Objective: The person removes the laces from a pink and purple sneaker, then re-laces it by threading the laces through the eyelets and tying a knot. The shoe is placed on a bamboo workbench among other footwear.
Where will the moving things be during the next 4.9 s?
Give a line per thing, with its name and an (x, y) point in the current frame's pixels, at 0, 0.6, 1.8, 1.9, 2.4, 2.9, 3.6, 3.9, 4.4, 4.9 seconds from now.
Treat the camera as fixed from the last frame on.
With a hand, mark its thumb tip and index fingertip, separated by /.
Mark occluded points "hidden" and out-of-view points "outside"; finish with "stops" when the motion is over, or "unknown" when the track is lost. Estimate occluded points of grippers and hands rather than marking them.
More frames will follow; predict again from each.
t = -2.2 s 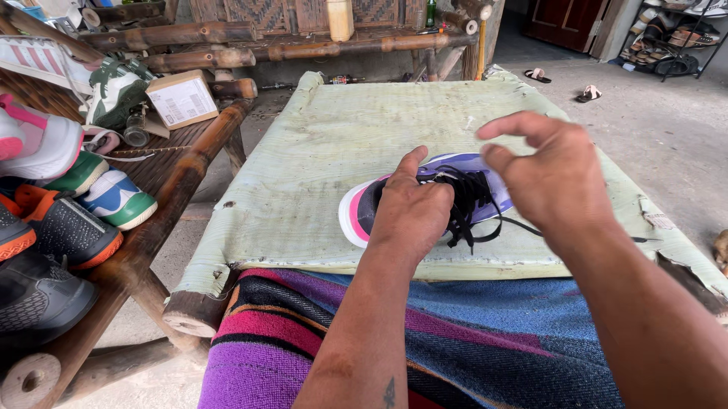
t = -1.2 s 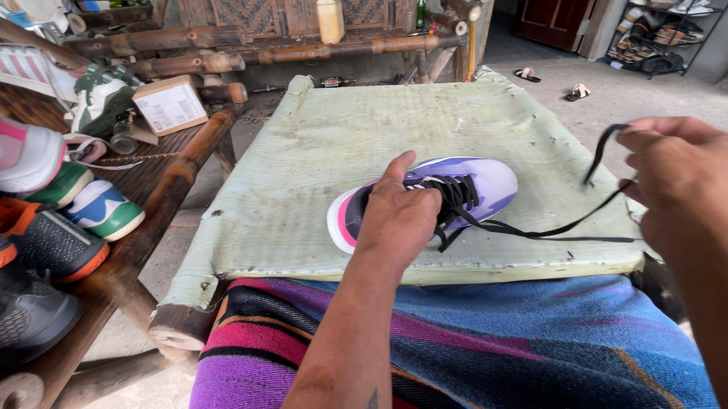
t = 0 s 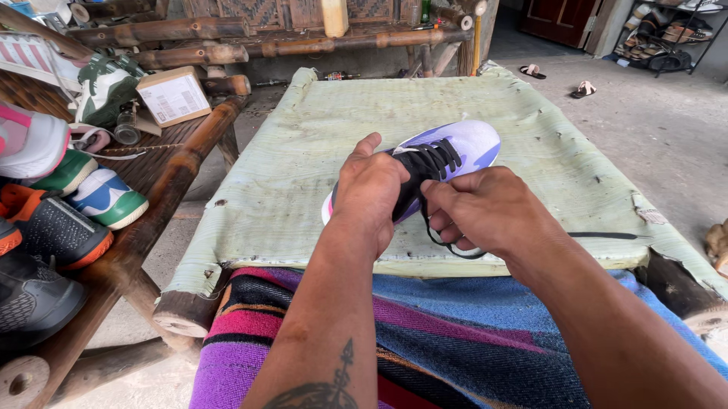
purple and pink sneaker: (414, 173) (419, 188) (409, 184) (407, 182) (403, 181) (404, 178) (403, 176) (402, 175) (401, 178) (396, 182)
black shoelace: (435, 182) (447, 190) (438, 174) (437, 174) (435, 183) (437, 170) (439, 178) (443, 191) (434, 189) (431, 200)
left hand: (401, 174)/(378, 139) (416, 171)/(393, 147) (391, 141)/(391, 148) (394, 141)/(395, 149) (395, 134)/(393, 141) (391, 133)/(386, 142) (395, 130)/(393, 133) (399, 133)/(389, 134) (389, 122)/(392, 131) (389, 128)/(388, 140)
right hand: (428, 188)/(435, 219) (470, 186)/(454, 197) (547, 126)/(533, 133) (536, 126)/(515, 122) (527, 172)/(516, 168) (567, 126)/(569, 136) (570, 133)/(561, 134) (483, 136)/(476, 135) (442, 142)/(449, 163) (424, 163)/(426, 166)

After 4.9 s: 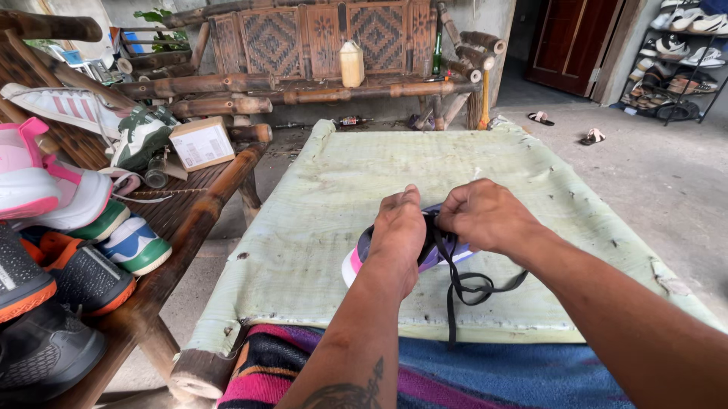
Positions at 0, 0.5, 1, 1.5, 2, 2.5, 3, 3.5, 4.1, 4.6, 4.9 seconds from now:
black shoelace: (453, 261) (453, 250) (454, 251) (454, 246) (454, 247) (455, 243) (465, 239) (466, 234) (468, 234) (470, 230) (468, 240)
right hand: (445, 224)/(447, 227) (451, 209)/(445, 211) (448, 211)/(451, 210) (462, 198)/(459, 197) (438, 196)/(426, 185) (464, 166)/(456, 160) (450, 178)/(448, 169) (462, 166)/(460, 155) (450, 182)/(448, 173) (494, 164)/(493, 159) (464, 190)/(479, 182)

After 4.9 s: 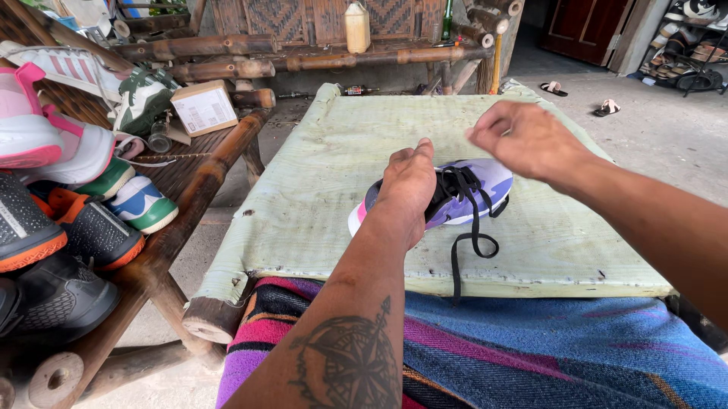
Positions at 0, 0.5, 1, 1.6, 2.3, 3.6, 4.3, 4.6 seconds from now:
black shoelace: (473, 198) (481, 205) (464, 220) (464, 218) (471, 212) (483, 193) (495, 189) (518, 198)
right hand: (471, 146)/(486, 139) (489, 203)/(491, 210) (472, 200)/(481, 195) (456, 186)/(467, 191) (472, 169)/(471, 182) (525, 164)/(525, 165) (540, 182)/(540, 186) (608, 182)/(615, 186)

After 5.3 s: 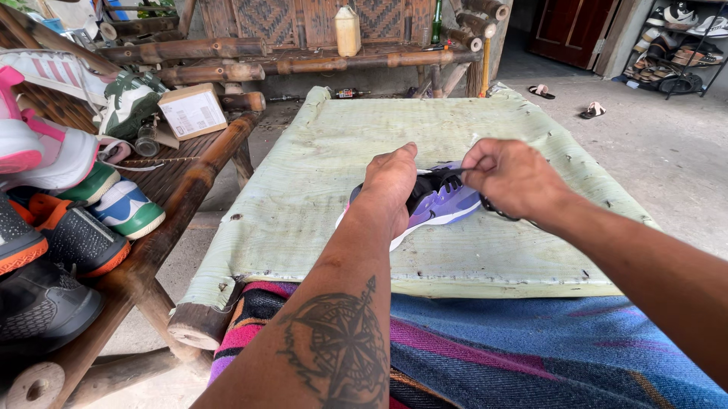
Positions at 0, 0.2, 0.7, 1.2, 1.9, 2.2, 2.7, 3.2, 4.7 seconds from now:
black shoelace: (472, 186) (492, 205) (444, 224) (444, 226) (446, 218) (449, 214) (463, 200) (464, 207) (471, 196)
right hand: (463, 183)/(464, 179) (447, 179)/(445, 182) (445, 177)/(447, 177) (455, 163)/(459, 169) (447, 159)/(445, 174) (456, 153)/(462, 173) (530, 143)/(523, 149) (439, 169)/(436, 164) (472, 140)/(461, 136)

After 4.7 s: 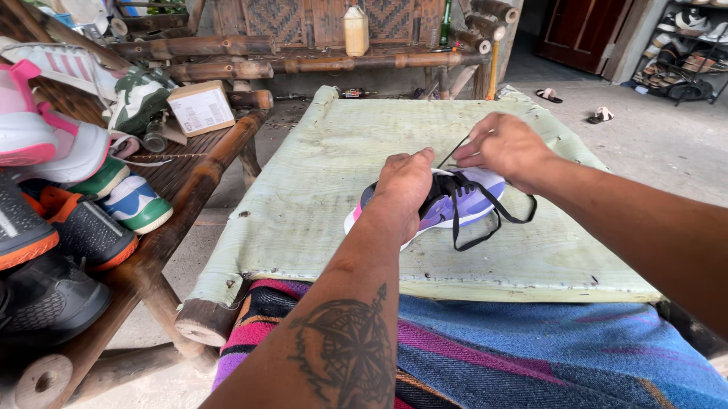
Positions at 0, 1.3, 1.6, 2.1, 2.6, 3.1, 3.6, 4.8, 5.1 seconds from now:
black shoelace: (478, 198) (472, 207) (477, 207) (477, 206) (489, 198) (483, 209) (491, 198) (509, 201) (509, 206)
right hand: (480, 141)/(468, 138) (468, 162)/(468, 172) (482, 167)/(476, 175) (493, 145)/(495, 164) (496, 159)/(508, 173) (473, 203)/(466, 182) (506, 171)/(506, 171) (606, 111)/(602, 109) (566, 126)/(562, 125)

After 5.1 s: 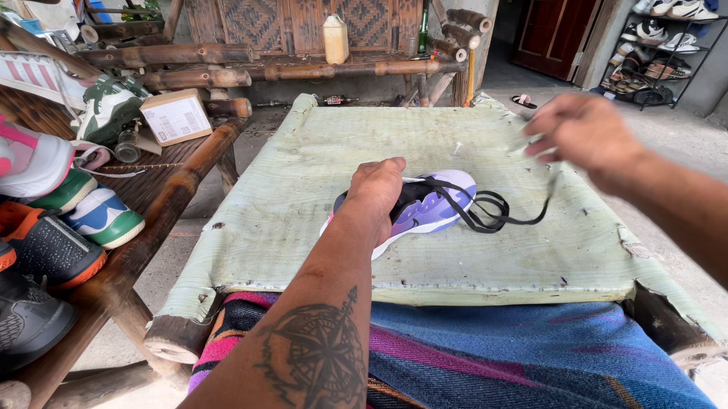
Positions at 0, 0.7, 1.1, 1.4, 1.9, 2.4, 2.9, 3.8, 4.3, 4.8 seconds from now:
black shoelace: (486, 210) (474, 217) (462, 222) (456, 224) (457, 223) (461, 222) (461, 222) (460, 218) (469, 219) (468, 211)
left hand: (395, 162)/(386, 173) (400, 162)/(385, 167) (403, 163)/(384, 166) (405, 165)/(385, 167) (403, 164)/(383, 164) (397, 169)/(393, 177) (390, 172)/(397, 178) (395, 165)/(389, 171) (396, 170)/(386, 173) (404, 167)/(402, 173)
right hand: (537, 132)/(533, 131) (445, 193)/(443, 193) (454, 177)/(456, 178) (438, 183)/(445, 189) (450, 167)/(449, 179) (450, 156)/(466, 164) (435, 177)/(441, 178) (448, 168)/(448, 173) (457, 172)/(462, 183) (519, 156)/(512, 156)

